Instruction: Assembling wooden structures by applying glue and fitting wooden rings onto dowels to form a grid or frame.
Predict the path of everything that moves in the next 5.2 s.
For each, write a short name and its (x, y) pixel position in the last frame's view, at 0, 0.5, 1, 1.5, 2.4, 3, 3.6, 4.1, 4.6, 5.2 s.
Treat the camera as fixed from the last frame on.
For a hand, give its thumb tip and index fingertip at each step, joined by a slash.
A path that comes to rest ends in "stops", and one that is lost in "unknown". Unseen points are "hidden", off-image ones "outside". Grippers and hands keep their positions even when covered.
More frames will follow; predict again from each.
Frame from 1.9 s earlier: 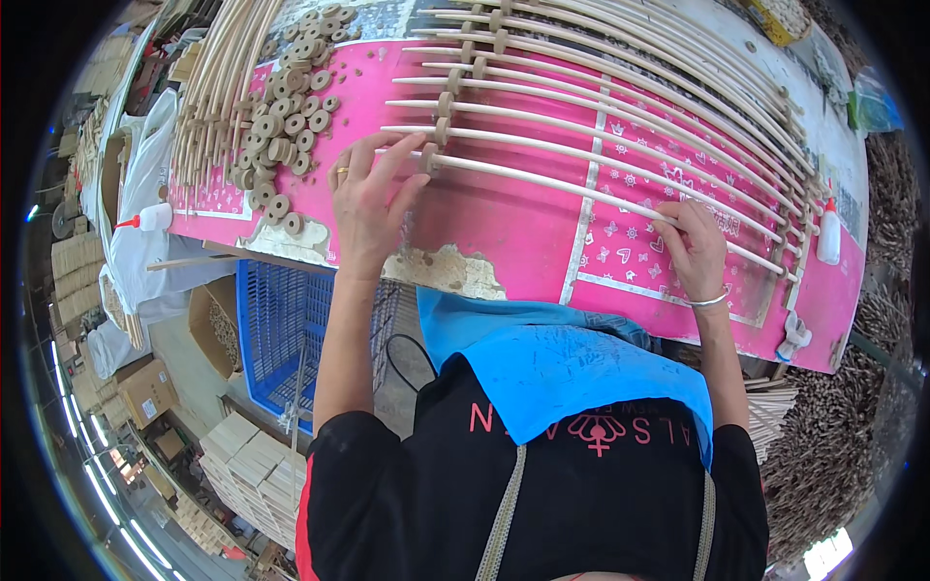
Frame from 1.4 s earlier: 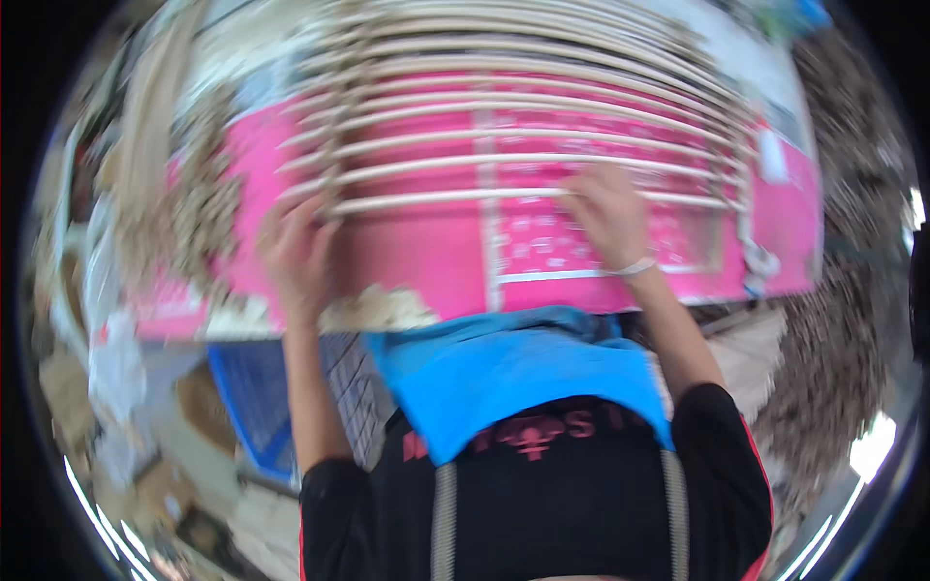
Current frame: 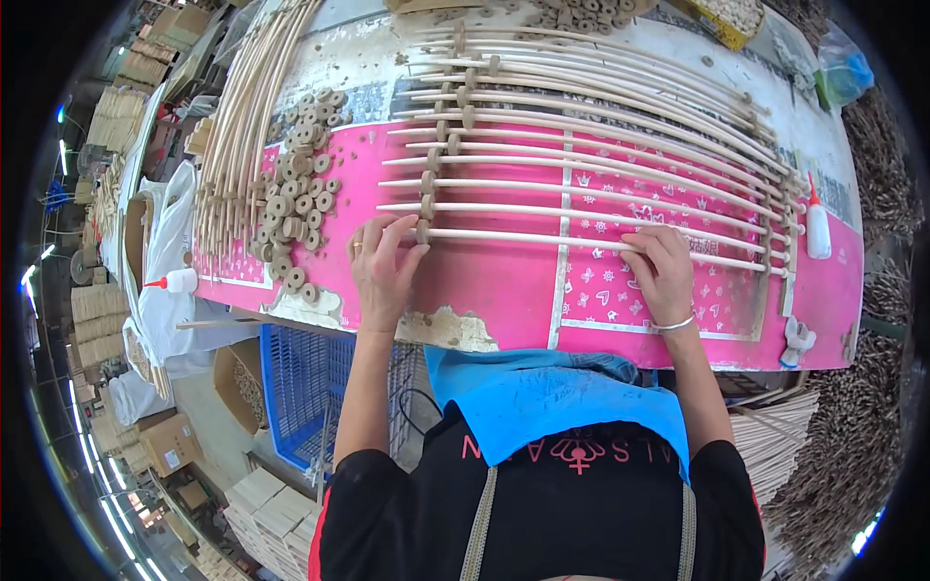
pair of ringed wooden dowels: (603, 46) (603, 46) (603, 46) (603, 46) (619, 59) (602, 37) (230, 54) (212, 103) (230, 94) (245, 62)
left hand: (423, 248)/(412, 220) (469, 250)/(456, 216) (556, 74)/(567, 60) (553, 68)/(569, 51) (558, 68)/(569, 55) (577, 48)/(584, 39) (243, 74)/(242, 68) (223, 111)/(218, 111) (236, 115)/(231, 114) (442, 46)/(453, 26)
right hand: (628, 254)/(633, 239) (663, 318)/(660, 310) (655, 324)/(658, 314) (645, 330)/(652, 318) (643, 331)/(649, 320) (646, 331)/(651, 322) (664, 317)/(663, 309) (772, 368)/(762, 367) (765, 368)/(750, 359) (750, 367)/(739, 354)

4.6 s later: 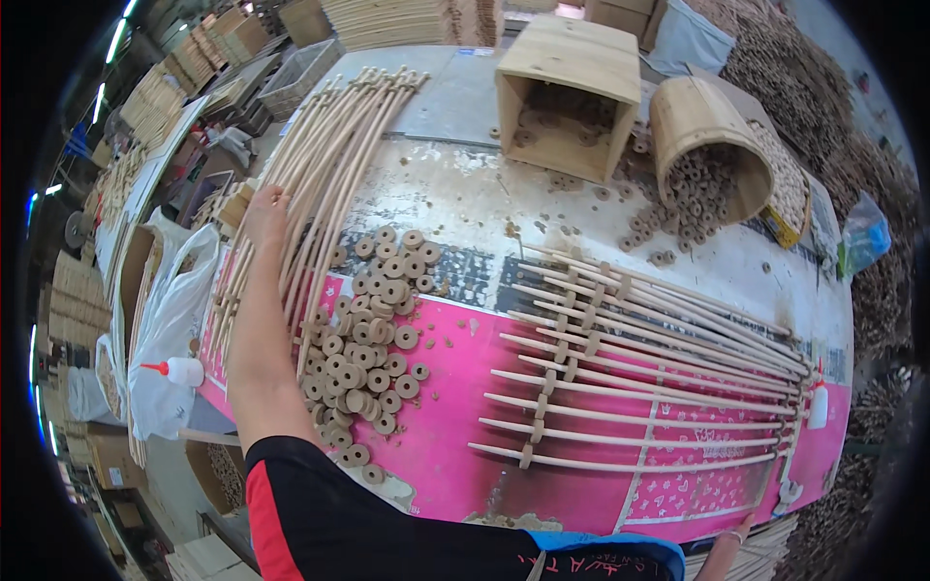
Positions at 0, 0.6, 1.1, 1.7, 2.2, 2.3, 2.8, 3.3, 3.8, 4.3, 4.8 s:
pair of ringed wooden dowels: (285, 171) (332, 167) stops
pair of ringed wooden dowels: (680, 309) (680, 309) (680, 309) (695, 312) (712, 300) (717, 300) (544, 338) (268, 578) (327, 498) (349, 478) (343, 480)
left hand: (283, 196)/(276, 191) (578, 246)/(594, 226) (678, 312)/(686, 300) (681, 309)/(690, 301) (700, 297)/(709, 293) (705, 297)/(715, 292) (472, 412)/(491, 354) outside/(278, 578) (345, 504)/(338, 498) (362, 478)/(353, 474) (352, 527)/(342, 522)
right hand: (755, 510)/(741, 503) (742, 512)/(733, 501) (738, 513)/(732, 507) (736, 515)/(731, 508) (738, 513)/(732, 507) (739, 511)/(732, 506) (774, 529)/(781, 519) (685, 472)/(673, 459) (669, 460)/(658, 446) (654, 475)/(645, 465) (684, 496)/(676, 486)

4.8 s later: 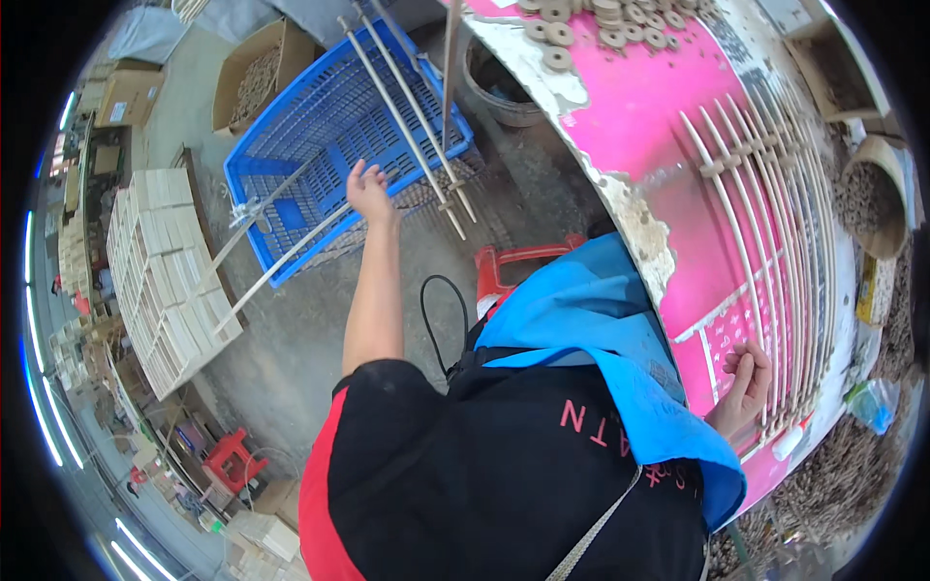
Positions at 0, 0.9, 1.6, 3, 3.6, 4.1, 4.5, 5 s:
pair of ringed wooden dowels: (869, 310) (869, 310) (855, 281) (256, 142) (347, 128) (375, 132) (376, 117) (376, 117)
left hand: (373, 166)/(365, 157) (819, 205)/(830, 215) (805, 191)/(816, 195) (271, 177)/(260, 162) (362, 151)/(352, 143) (390, 148)/(367, 135) (486, 66)/(481, 40) (812, 217)/(832, 232)
right hand: (749, 357)/(747, 342) (701, 383)/(708, 381) (696, 381)/(706, 379) (722, 376)/(723, 367) (729, 385)/(727, 379) (724, 388)/(724, 382) (709, 382)/(709, 378) (703, 375)/(711, 373)

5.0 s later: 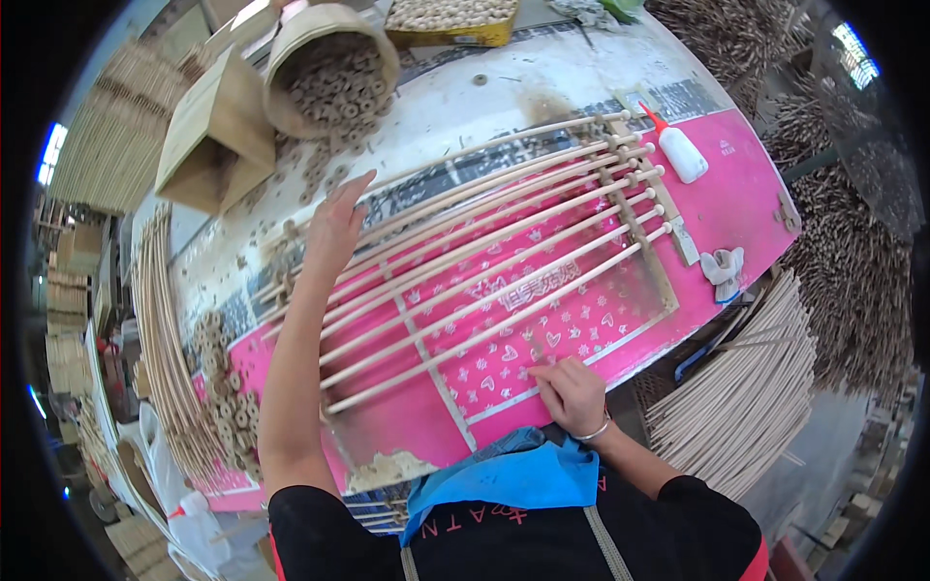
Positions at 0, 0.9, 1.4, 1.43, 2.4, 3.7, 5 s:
pair of ringed wooden dowels: (429, 182) (460, 180) (456, 194) (456, 194) (190, 562) (359, 539) (353, 545)
left hand: (363, 211)/(372, 173) (389, 210)/(398, 195) (403, 217)/(411, 202) (404, 218)/(412, 201) (199, 542)/(196, 530) (369, 527)/(365, 520) (379, 537)/(377, 536)
right hand: (541, 379)/(539, 372) (536, 391)/(533, 377) (536, 391)/(533, 377) (536, 391)/(533, 377) (553, 347)/(547, 339) (580, 303)/(581, 295) (577, 299)/(579, 287)

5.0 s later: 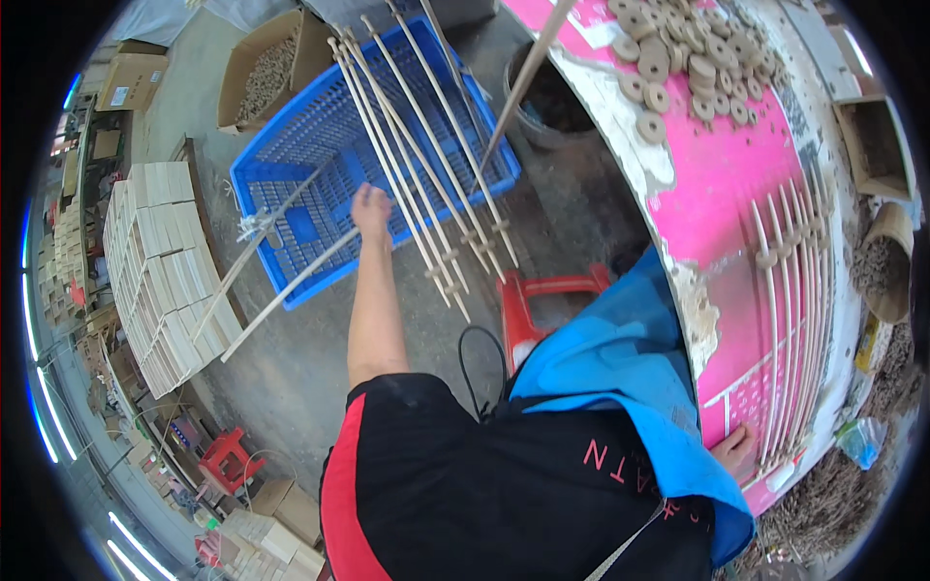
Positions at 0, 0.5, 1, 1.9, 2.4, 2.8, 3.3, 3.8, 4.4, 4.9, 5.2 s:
pair of ringed wooden dowels: (803, 358) (803, 358) (803, 358) (811, 324) (829, 307) (852, 247) (301, 196) (350, 177) (362, 177) (361, 168) (361, 168)
left hand: (378, 188)/(373, 182) (703, 178)/(725, 171) (823, 284)/(832, 294) (812, 271)/(815, 272) (827, 270)/(830, 271) (828, 208)/(836, 198) (317, 237)/(302, 219) (364, 197)/(356, 186) (376, 190)/(353, 184) (671, 145)/(684, 128) (826, 300)/(846, 307)
right hand: (743, 429)/(743, 425) (728, 427)/(728, 422) (724, 422)/(727, 420) (721, 421)/(728, 419) (722, 421)/(728, 420) (725, 422)/(727, 415) (737, 420)/(736, 412) (740, 423)/(741, 416) (737, 424)/(739, 418) (726, 422)/(728, 419) (720, 422)/(725, 420)

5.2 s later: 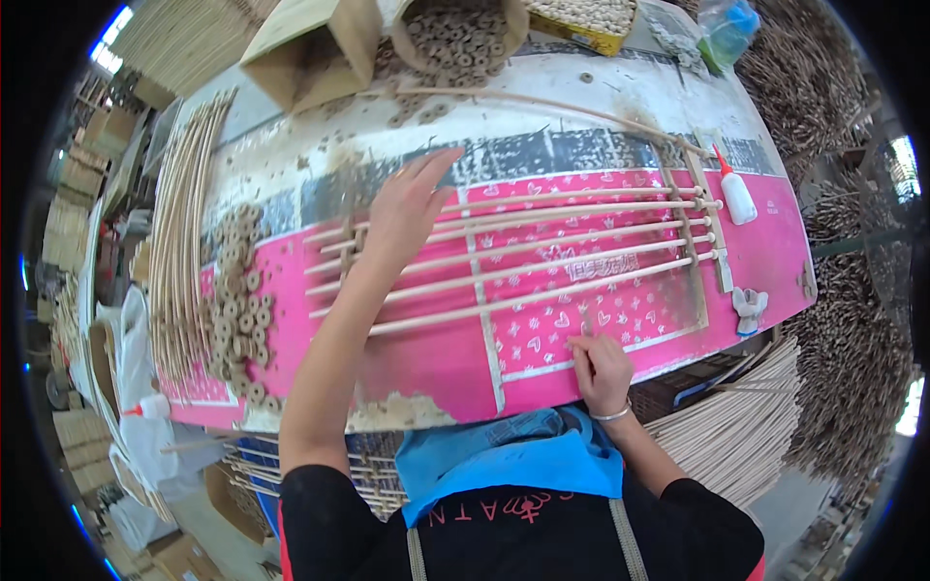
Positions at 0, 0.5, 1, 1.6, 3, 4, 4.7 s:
pair of ringed wooden dowels: (511, 199) (511, 199) (531, 197) (515, 185) (323, 512) (324, 499) (291, 512)
left hand: (441, 193)/(452, 154) (469, 118)/(482, 111) (464, 192)/(475, 186) (469, 197)/(486, 177) (339, 509)/(332, 506) (331, 493)/(325, 486) (283, 443)/(268, 434)
right hand: (578, 350)/(577, 344) (567, 364)/(569, 351) (563, 368)/(566, 353) (571, 359)/(570, 349) (570, 321)/(561, 316) (571, 309)/(562, 305) (592, 328)/(587, 323)

